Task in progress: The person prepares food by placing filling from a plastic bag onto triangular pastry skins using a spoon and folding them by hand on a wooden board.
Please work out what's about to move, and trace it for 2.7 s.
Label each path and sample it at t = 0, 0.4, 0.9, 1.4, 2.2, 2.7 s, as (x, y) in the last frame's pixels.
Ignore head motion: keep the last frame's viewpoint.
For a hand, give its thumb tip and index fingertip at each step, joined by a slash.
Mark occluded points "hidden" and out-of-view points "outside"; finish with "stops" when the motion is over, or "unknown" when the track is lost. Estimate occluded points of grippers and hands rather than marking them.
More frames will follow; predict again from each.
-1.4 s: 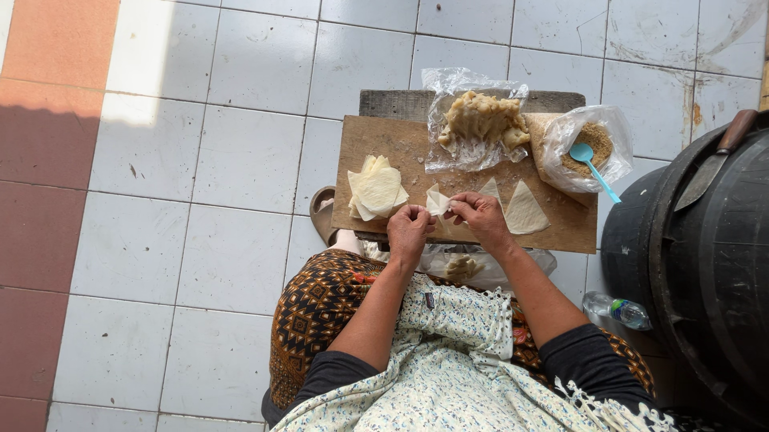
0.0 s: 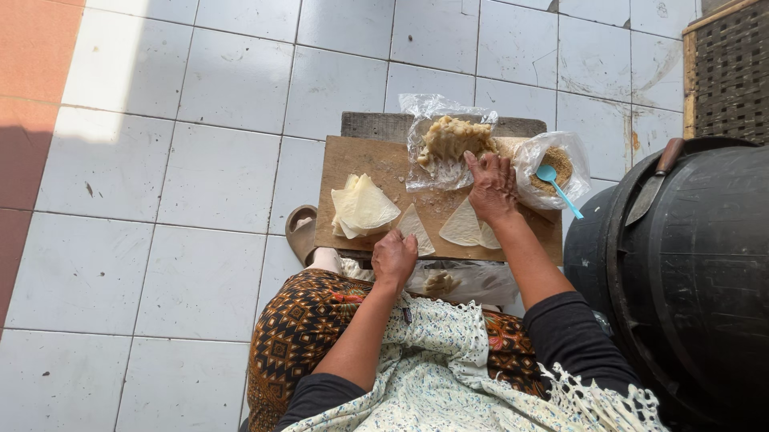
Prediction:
left hand: (413, 235)/(403, 240) (415, 235)/(403, 240) (416, 242)/(404, 237) (416, 241)/(403, 236) (444, 254)/(441, 238) (448, 256)/(443, 240)
right hand: (483, 177)/(466, 155) (465, 176)/(457, 167) (431, 227)/(416, 200) (429, 221)/(410, 205) (474, 224)/(468, 195) (481, 228)/(463, 209)

